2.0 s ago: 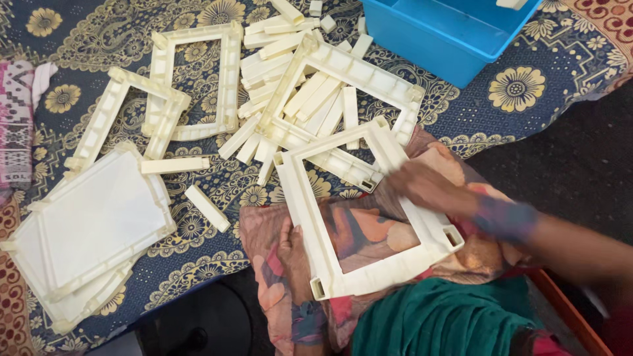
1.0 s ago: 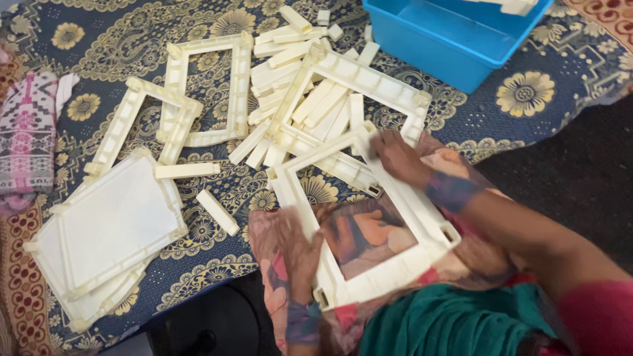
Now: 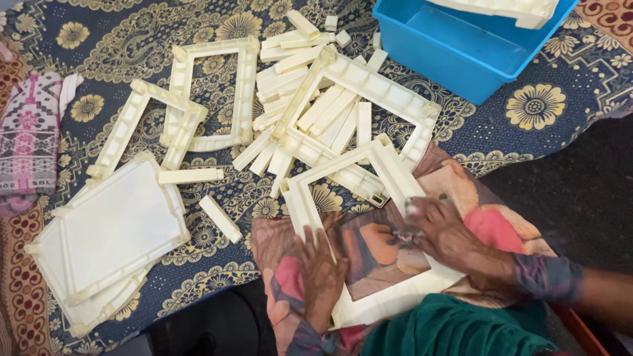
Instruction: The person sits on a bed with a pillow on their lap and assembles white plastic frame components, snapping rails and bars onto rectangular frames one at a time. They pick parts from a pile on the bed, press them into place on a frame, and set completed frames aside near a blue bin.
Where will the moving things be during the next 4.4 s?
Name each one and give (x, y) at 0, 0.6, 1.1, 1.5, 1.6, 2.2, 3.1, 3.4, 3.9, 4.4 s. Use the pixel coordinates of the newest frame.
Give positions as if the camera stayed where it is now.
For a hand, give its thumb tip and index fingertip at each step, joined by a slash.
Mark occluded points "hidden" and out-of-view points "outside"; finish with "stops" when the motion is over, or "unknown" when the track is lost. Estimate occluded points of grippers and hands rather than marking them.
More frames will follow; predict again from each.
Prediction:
white plastic rectangular frame: (368, 232) (352, 190) (353, 185) (356, 184) (354, 185) (359, 184) (351, 175) (346, 177) (355, 180) (301, 124)
small pink-grey wiping cloth: (409, 220) (396, 168) (364, 138) (387, 198) (400, 201) (386, 152) (423, 128) (420, 127) (429, 136) (427, 146)
left hand: (343, 256)/(318, 228) (335, 225)/(307, 199) (344, 244)/(321, 218) (325, 193)/(298, 170) (325, 191)/(298, 169) (336, 226)/(311, 201) (307, 233)/(283, 216) (301, 243)/(298, 227) (313, 255)/(300, 224) (286, 199)/(264, 181)
right hand: (418, 240)/(409, 218) (400, 163)/(401, 177) (367, 142)/(363, 127) (394, 196)/(388, 186) (415, 217)/(395, 204) (399, 160)/(388, 150) (413, 151)/(398, 156) (413, 141)/(398, 148) (423, 152)/(410, 158) (430, 139)/(429, 144)

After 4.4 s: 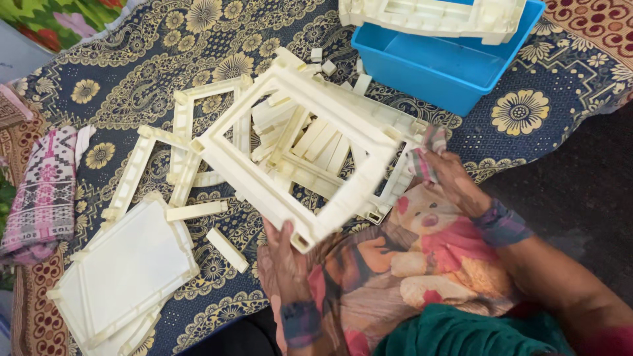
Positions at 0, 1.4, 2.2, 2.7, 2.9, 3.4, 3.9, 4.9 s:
white plastic rectangular frame: (297, 150) (276, 97) stops
white plastic rectangular frame: (351, 150) (289, 212) (350, 230) (356, 230) (357, 236) (355, 234) (364, 214) (372, 214)
small pink-grey wiping cloth: (423, 158) (395, 195) (399, 158) (360, 180) (351, 168) (387, 228) (383, 183) (292, 180)
left hand: (289, 224)/(268, 207) (282, 260)/(271, 232) (427, 248)/(393, 219) (319, 254)/(293, 231) (324, 261)/(295, 244) (317, 215)/(296, 194) (335, 224)/(305, 204) (347, 238)/(320, 218)
right hand: (425, 152)/(425, 156) (424, 197)/(406, 190) (407, 171)/(401, 160) (374, 178)/(368, 160) (360, 167)/(354, 150) (395, 240)/(384, 217) (396, 186)/(387, 169) (312, 184)/(293, 170)

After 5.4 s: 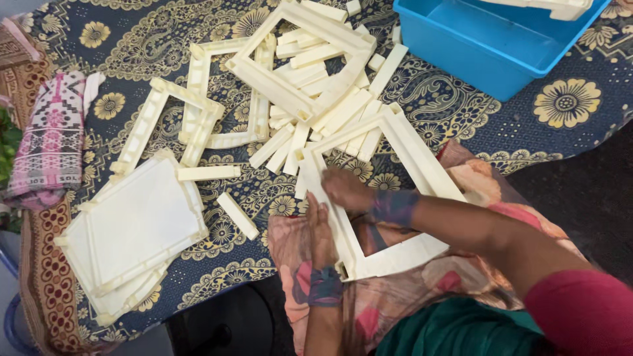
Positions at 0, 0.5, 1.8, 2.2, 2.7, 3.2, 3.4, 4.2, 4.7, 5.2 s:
small pink-grey wiping cloth: (359, 185) (427, 224) hidden (419, 190) (389, 150) (380, 144) (369, 123) (297, 167) (350, 116) (355, 114)
left hand: (322, 206)/(311, 193) (334, 206)/(325, 188) (355, 235)/(327, 206) (345, 193)/(324, 167) (349, 202)/(325, 178) (351, 215)/(327, 186) (351, 213)/(328, 188) (355, 218)/(337, 203) (355, 213)/(332, 189) (355, 217)/(332, 192)
right hand: (329, 192)/(330, 190) (429, 259)/(417, 234) (367, 240)/(355, 228) (425, 200)/(418, 186) (395, 155)/(393, 130) (387, 138)/(391, 118) (372, 122)/(381, 103) (306, 196)/(302, 194) (372, 117)/(373, 110) (340, 121)/(338, 111)

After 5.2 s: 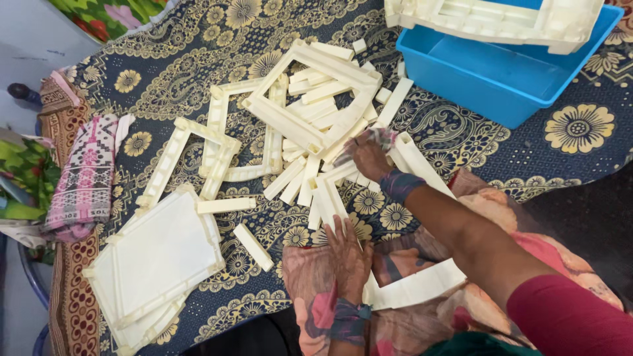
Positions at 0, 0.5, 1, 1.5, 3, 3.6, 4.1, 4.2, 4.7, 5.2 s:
white plastic rectangular frame: (398, 222) (396, 225) (390, 219) (390, 215) (397, 207) (405, 208) (407, 206) (408, 209) (405, 212) (412, 213)
small pink-grey wiping cloth: (366, 141) (385, 148) (469, 230) (417, 163) (378, 278) (376, 246) (342, 233) (328, 203) (341, 244) (337, 214)
left hand: (370, 244)/(345, 219) (368, 241)/(344, 217) (366, 239)/(342, 215) (363, 236)/(340, 213) (328, 247)/(340, 230) (328, 248)/(351, 230) (330, 252)/(357, 237) (336, 255)/(355, 240) (370, 262)/(362, 247) (361, 268)/(351, 237)
right hand: (352, 149)/(350, 140) (389, 147)/(387, 131) (472, 241)/(462, 222) (422, 169)/(408, 158) (384, 303)/(371, 296) (377, 251)/(374, 246) (358, 242)/(346, 238) (335, 212)/(325, 205) (351, 252)/(350, 243) (347, 219)/(347, 215)

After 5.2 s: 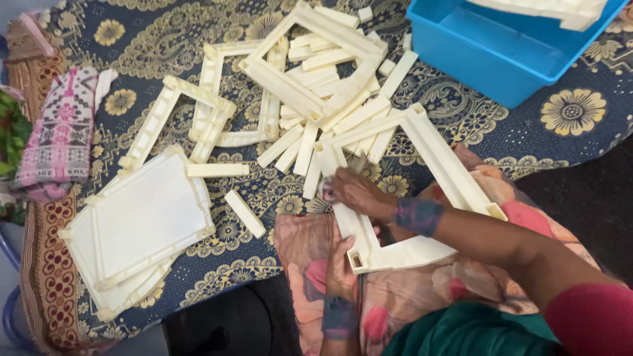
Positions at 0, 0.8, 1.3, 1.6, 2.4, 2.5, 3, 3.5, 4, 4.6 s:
white plastic rectangular frame: (404, 190) (425, 169) (411, 161) (411, 166) (384, 196) (384, 195) (391, 200) (391, 201) (377, 199) (380, 195)
small pink-grey wiping cloth: (329, 188) (521, 130) (453, 162) (458, 165) (455, 134) (440, 156) (437, 172) (413, 161) (395, 142) (394, 107)
left hand: (352, 240)/(343, 210) (429, 229)/(401, 187) (342, 194)/(321, 179) (338, 171)/(324, 165) (312, 242)/(308, 227) (322, 229)/(323, 218) (330, 235)/(333, 221) (328, 236)/(333, 221) (325, 240)/(327, 227) (330, 242)/(332, 233)
right hand: (339, 194)/(339, 190) (536, 130)/(525, 111) (453, 169)/(454, 152) (468, 182)/(460, 162) (451, 141)/(444, 129) (444, 154)/(439, 140) (434, 164)/(425, 163) (410, 160)/(417, 156) (394, 147)/(396, 140) (388, 120)/(391, 119)

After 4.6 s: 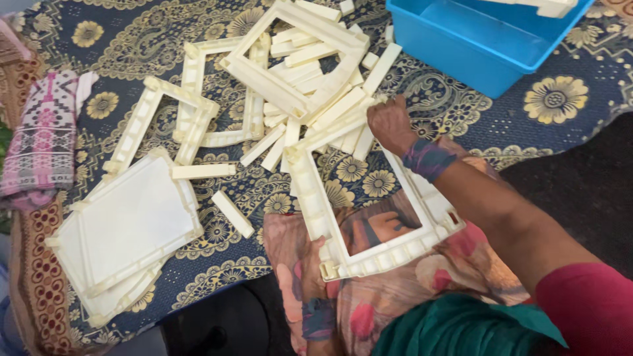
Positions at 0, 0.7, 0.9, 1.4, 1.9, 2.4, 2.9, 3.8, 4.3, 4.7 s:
white plastic rectangular frame: (370, 190) (382, 198) (379, 198) (380, 198) (382, 199) (383, 197) (384, 193) (375, 194) (378, 187) (362, 184)
small pink-grey wiping cloth: (381, 101) (376, 139) (339, 139) (322, 145) (308, 151) (304, 147) (352, 156) (329, 166) (383, 145) (378, 98)
left hand: (322, 239)/(324, 230) (327, 240)/(330, 230) (328, 243)/(332, 232) (331, 242)/(335, 230) (332, 241)/(336, 227) (331, 232)/(340, 229) (332, 231)/(333, 219) (333, 215)/(297, 193) (338, 190)/(321, 173) (322, 196)/(305, 184)
right hand: (376, 114)/(378, 113) (355, 124)/(352, 121) (349, 137)/(340, 136) (328, 142)/(326, 142) (311, 157)/(307, 147) (307, 159)/(297, 149) (316, 171)/(313, 171) (322, 154)/(322, 161) (393, 144)/(387, 128) (387, 112)/(380, 105)

